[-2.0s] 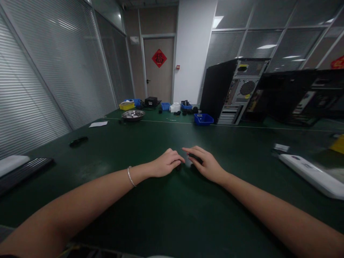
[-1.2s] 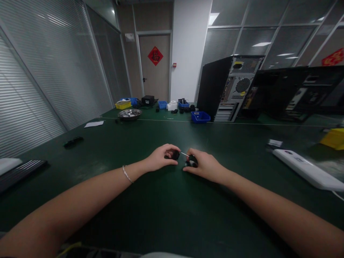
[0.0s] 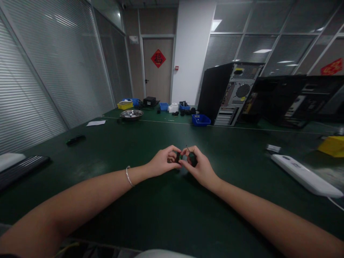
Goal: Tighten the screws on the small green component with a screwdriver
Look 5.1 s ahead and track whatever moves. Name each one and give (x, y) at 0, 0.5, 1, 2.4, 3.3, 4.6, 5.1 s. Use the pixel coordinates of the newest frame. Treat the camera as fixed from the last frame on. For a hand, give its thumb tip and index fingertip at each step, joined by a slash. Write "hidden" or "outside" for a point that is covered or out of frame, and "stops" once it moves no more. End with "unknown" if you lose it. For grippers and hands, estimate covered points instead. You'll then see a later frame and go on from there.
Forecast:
small green and black component: (178, 157) (179, 154) (171, 147) (174, 151) (174, 152) (177, 152) (177, 154)
left hand: (182, 168)/(183, 155) (182, 162)/(183, 153) (173, 147)/(175, 146) (176, 154)/(180, 150) (177, 155)/(180, 152) (177, 161)/(180, 148) (179, 162)/(184, 150)
right hand: (183, 162)/(185, 156) (184, 163)/(184, 159) (188, 158)/(186, 154) (187, 160)/(179, 151) (186, 160)/(179, 152) (184, 165)/(176, 158) (184, 167)/(176, 159)

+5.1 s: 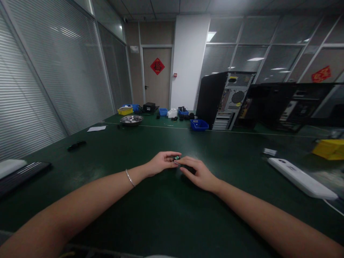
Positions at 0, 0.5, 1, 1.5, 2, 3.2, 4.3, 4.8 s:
black-handled screwdriver: (186, 167) (189, 161) (187, 162) (187, 163) (187, 163) (187, 164) (190, 161) (190, 162)
small green and black component: (176, 158) (174, 155) (172, 155) (172, 157) (172, 158) (173, 158) hidden (175, 168)
left hand: (178, 167)/(182, 154) (175, 159)/(179, 153) (175, 160)/(178, 154) (175, 161)/(179, 156) (176, 160)/(180, 157) (176, 160)/(179, 157) (180, 174)/(186, 175) (181, 177)/(181, 171)
right hand: (183, 171)/(175, 163) (186, 163)/(179, 153) (185, 163)/(178, 155) (185, 165)/(178, 158) (185, 165)/(178, 159) (185, 166)/(177, 160) (186, 162)/(181, 156) (186, 163)/(180, 157)

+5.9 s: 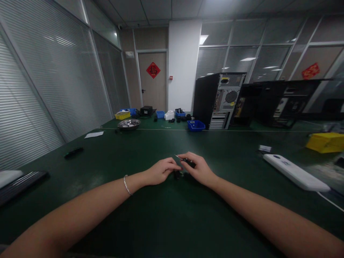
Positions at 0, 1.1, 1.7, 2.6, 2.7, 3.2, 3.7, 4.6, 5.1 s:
small green and black component: (178, 173) (176, 166) (177, 164) (174, 157) (173, 157) (169, 157) (169, 158) (168, 159) (166, 158)
left hand: (175, 170)/(183, 171) (178, 175)/(180, 163) (178, 171)/(180, 161) (175, 160)/(179, 154) (173, 159)/(177, 154) (171, 160)/(174, 155) (172, 160)/(174, 156) (174, 162)/(175, 159) (172, 160)/(174, 158)
right hand: (183, 163)/(178, 158) (182, 168)/(180, 162) (180, 169)/(178, 165) (182, 162)/(178, 154) (182, 161)/(177, 154) (180, 162)/(173, 157) (180, 162)/(173, 158) (181, 165)/(175, 161) (179, 164)/(173, 161)

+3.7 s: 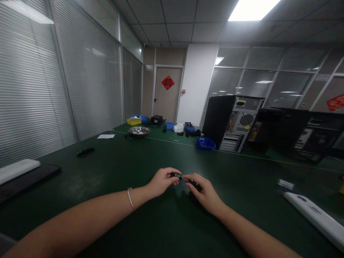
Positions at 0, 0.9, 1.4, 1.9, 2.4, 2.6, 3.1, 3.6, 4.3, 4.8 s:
right hand: (189, 185)/(182, 178) (190, 188)/(183, 181) (187, 186)/(181, 181) (188, 188)/(182, 182) stops

